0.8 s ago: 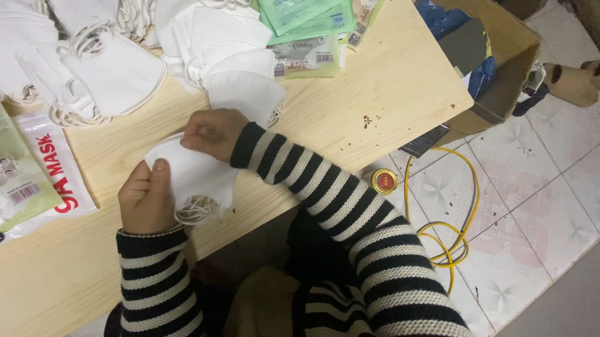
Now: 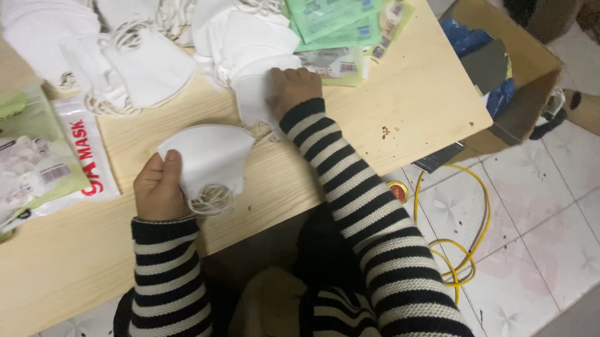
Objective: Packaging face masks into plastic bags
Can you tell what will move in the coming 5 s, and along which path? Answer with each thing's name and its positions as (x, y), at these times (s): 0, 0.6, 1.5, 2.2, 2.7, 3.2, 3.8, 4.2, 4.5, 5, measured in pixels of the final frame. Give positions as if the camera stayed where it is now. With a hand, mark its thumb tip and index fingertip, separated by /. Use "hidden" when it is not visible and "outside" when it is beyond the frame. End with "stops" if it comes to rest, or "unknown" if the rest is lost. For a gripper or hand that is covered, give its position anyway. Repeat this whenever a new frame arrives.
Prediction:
stack of white face masks: (206, 162) (199, 160) (212, 163) (212, 162) (211, 175) (207, 165) (213, 163) (217, 167) stops
white face mask: (261, 95) (241, 95) (216, 158) (217, 158) hidden hidden hidden hidden hidden hidden
white face mask: (262, 64) (262, 64) (262, 64) (275, 88) (263, 131) (232, 157) (230, 159) (233, 163) (234, 169) (195, 176)
white face mask: hidden hidden hidden hidden (272, 83) (272, 83) (272, 83) (272, 83) (268, 86) (255, 82)
left hand: (173, 146)/(186, 146) (168, 152)/(179, 156) (180, 152)/(188, 140) (182, 152)/(188, 141) (173, 151)/(179, 137) (174, 146)/(186, 140) (183, 158)/(182, 145) (185, 165)/(161, 136) (191, 163)/(187, 140) (188, 157)/(193, 147)
right hand: (272, 99)/(274, 77) (262, 76)/(267, 75) (261, 98)/(274, 73) (268, 99)/(273, 79) (231, 110)/(229, 110) (213, 133)/(216, 132) (266, 105)/(272, 78) (268, 104)/(279, 73) (269, 104)/(278, 89) (274, 87)/(272, 84)

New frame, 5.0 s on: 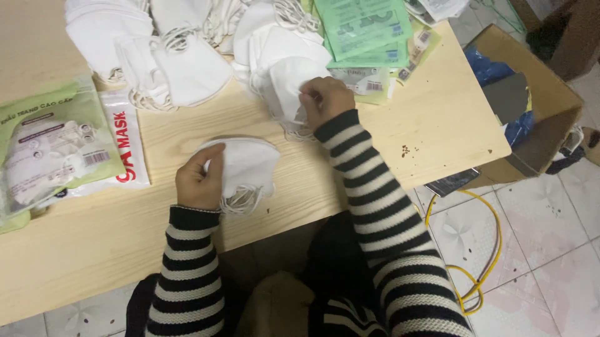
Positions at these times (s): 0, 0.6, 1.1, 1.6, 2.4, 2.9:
white face mask: (295, 89) (238, 158) (237, 152) (237, 156) hidden hidden
white face mask: hidden (299, 97) (293, 101) (291, 101) (239, 155) (250, 152)
left hand: (217, 154)/(222, 145) (215, 151)/(224, 154) (208, 150)/(216, 140) (212, 151)/(220, 142) (220, 150)/(226, 151) (219, 152)/(224, 167)
right hand: (304, 97)/(302, 94) (263, 135)/(264, 132) (304, 121)/(306, 100) (302, 105)/(296, 90) (246, 155)/(239, 136) (300, 106)/(301, 100)

